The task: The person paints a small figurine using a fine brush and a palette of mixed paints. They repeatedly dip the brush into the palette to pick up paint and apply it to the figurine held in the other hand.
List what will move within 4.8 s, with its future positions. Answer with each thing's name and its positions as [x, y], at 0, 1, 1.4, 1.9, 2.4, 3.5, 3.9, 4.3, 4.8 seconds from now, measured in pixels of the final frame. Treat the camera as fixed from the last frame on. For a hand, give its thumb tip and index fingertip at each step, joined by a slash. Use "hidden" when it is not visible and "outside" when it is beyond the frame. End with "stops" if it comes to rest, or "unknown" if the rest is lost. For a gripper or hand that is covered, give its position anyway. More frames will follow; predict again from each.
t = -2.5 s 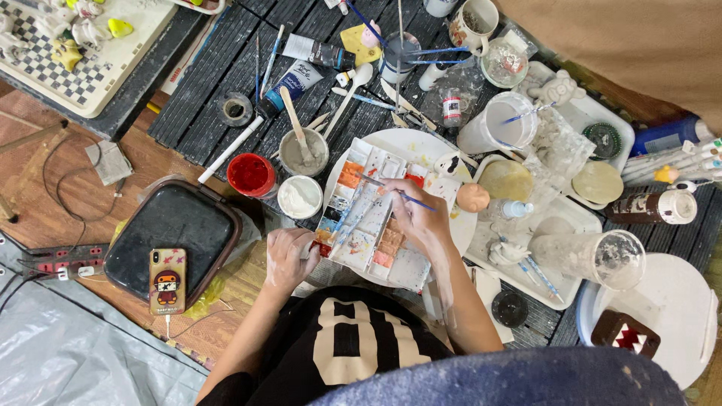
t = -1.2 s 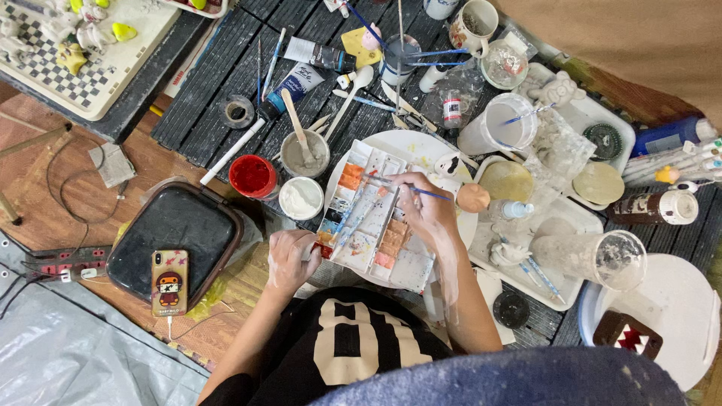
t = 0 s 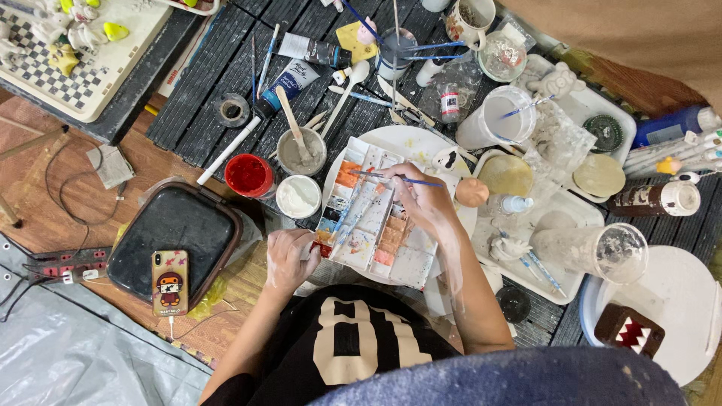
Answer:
dark blue fine paintbrush: [398, 179] [388, 192] [408, 186] [408, 176] [389, 177] [391, 187] [389, 192] [386, 193] [403, 189]
right hand: [395, 179]/[388, 172] [381, 195]/[374, 182] [401, 186]/[397, 178] [403, 176]/[403, 171] [387, 177]/[384, 175] [387, 184]/[386, 177] [387, 193]/[385, 186] [383, 191]/[381, 184] [395, 190]/[393, 184]

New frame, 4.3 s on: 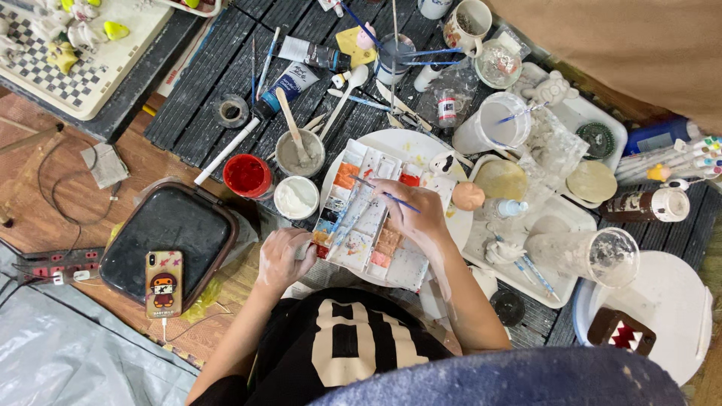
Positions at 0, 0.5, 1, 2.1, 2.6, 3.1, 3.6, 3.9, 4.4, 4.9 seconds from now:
dark blue fine paintbrush: [386, 193] [402, 189] [394, 190] [397, 147] [418, 142] [394, 188] [407, 173] [403, 163] [401, 160] [392, 180]
left hand: [314, 243]/[307, 234] [314, 243]/[306, 235] [314, 245]/[308, 237] [316, 248]/[310, 239] [317, 248]/[310, 239] [315, 245]/[308, 237] [319, 248]/[308, 235] [326, 253]/[309, 236] stops
right hand: [382, 191]/[380, 184] [394, 191]/[392, 184] [392, 191]/[386, 181] [392, 148]/[393, 148] [413, 140]/[413, 140] [385, 184]/[389, 178] [404, 167]/[400, 171] [403, 155]/[399, 162] [401, 152]/[396, 156] [387, 178]/[390, 175]

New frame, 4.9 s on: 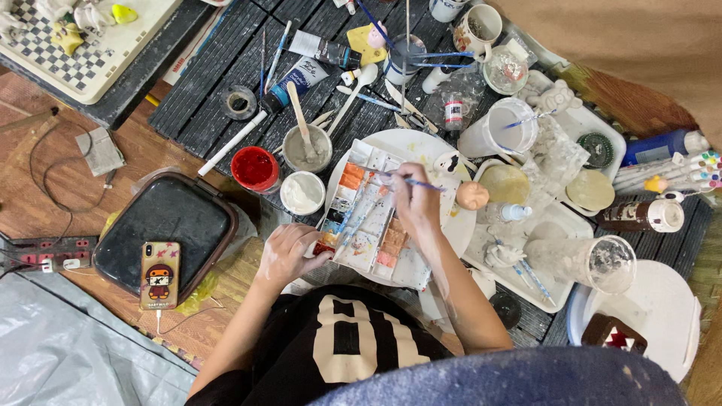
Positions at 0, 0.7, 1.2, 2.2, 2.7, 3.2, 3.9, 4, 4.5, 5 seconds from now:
dark blue fine paintbrush: [400, 178] [403, 190] [409, 187] [418, 191] [417, 196] [410, 185] [393, 197] [391, 197] [402, 193] [407, 192]
right hand: [395, 176]/[398, 174] [394, 189]/[396, 183] [405, 186]/[406, 180] [414, 189]/[415, 186] [409, 193]/[411, 188] [402, 180]/[404, 179] [383, 198]/[384, 186] [380, 196]/[383, 186] [393, 190]/[390, 180] [402, 189]/[396, 179]

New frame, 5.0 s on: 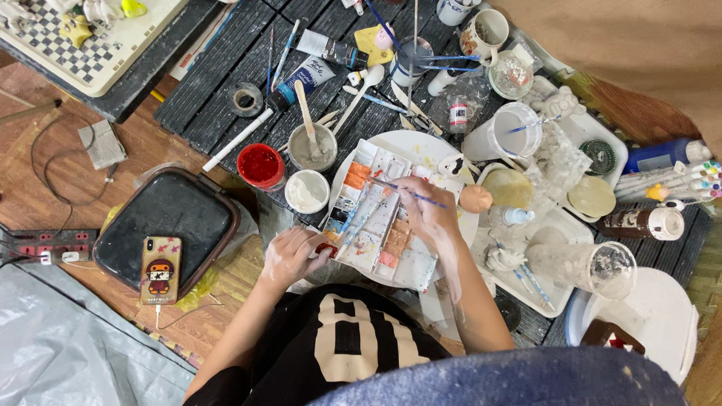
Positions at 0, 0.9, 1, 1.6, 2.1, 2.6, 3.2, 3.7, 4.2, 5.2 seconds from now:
dark blue fine paintbrush: [408, 193] [416, 172] [417, 174] [405, 197] [397, 204] [412, 193] [372, 218] [406, 210] [376, 219] [449, 203]
left hand: [330, 248]/[320, 239] [327, 245]/[319, 236] [327, 245]/[320, 236] [328, 246]/[320, 238] [326, 247]/[320, 238] [327, 246]/[321, 238] [329, 245]/[321, 235] [327, 243]/[322, 234] [328, 244]/[323, 234] [329, 224]/[316, 221]
right hand: [404, 191]/[398, 180] [411, 172]/[411, 171] [412, 171]/[411, 170] [399, 194]/[398, 185] [394, 205]/[397, 201] [402, 192]/[403, 188] [374, 228]/[372, 216] [395, 204]/[399, 199] [380, 224]/[374, 212] [453, 208]/[458, 205]

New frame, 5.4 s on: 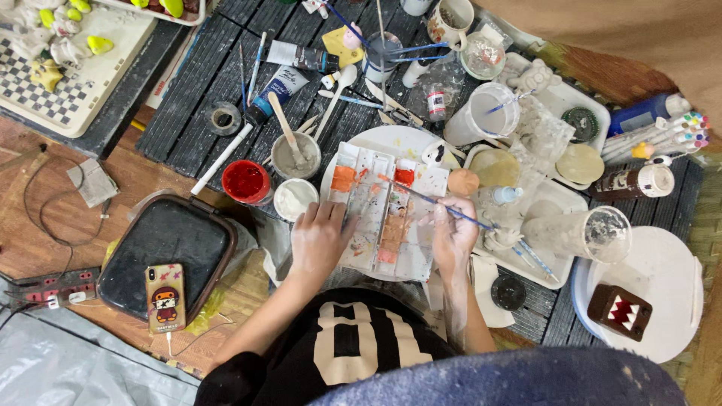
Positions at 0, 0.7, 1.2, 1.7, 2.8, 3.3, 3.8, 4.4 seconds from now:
dark blue fine paintbrush: [438, 202] [413, 219] [414, 218] [420, 212] [391, 200] [389, 199] [381, 199] [388, 201]
light blue paintbrush with orange tip: [349, 208] [344, 208] [341, 212] [334, 213] [293, 215] [286, 220] [274, 222] [272, 225]
left hand: [353, 216]/[339, 215] [344, 218]/[335, 216] [337, 224]/[329, 220] [328, 220]/[324, 216] [292, 230]/[285, 229] [284, 233]/[278, 233] [275, 233]/[264, 233] [274, 237]/[261, 238]
right hand: [437, 208]/[442, 203] [409, 219]/[414, 215] [414, 217]/[417, 213] [418, 214]/[425, 210] [392, 204]/[388, 197] [388, 202]/[385, 194] [384, 200]/[378, 195] [389, 200]/[385, 198]

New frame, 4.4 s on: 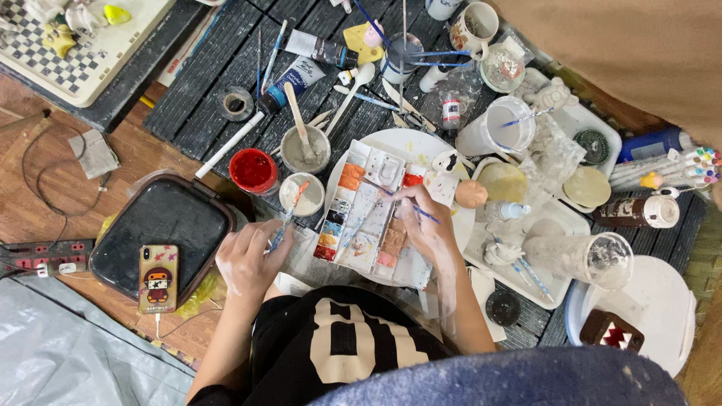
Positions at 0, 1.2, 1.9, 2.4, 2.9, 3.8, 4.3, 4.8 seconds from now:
dark blue fine paintbrush: [404, 202] [442, 211] [473, 217] [482, 224] [474, 214] [476, 224] [478, 219] [473, 230]
light blue paintbrush with orange tip: [289, 215] [324, 215] [385, 190] [379, 197] stops
left hand: [289, 227]/[277, 227] [319, 228]/[313, 225] [377, 205]/[364, 201] [370, 212]/[362, 203] [352, 224]/[349, 213] [352, 222]/[347, 212] [351, 221]/[344, 212] [350, 224]/[343, 216]
right hand: [405, 201]/[401, 198] [450, 216]/[448, 213] [484, 231]/[484, 228] [490, 227]/[488, 232] [485, 217]/[480, 222] [481, 226]/[482, 229] [484, 221]/[483, 223] [476, 230]/[478, 230]

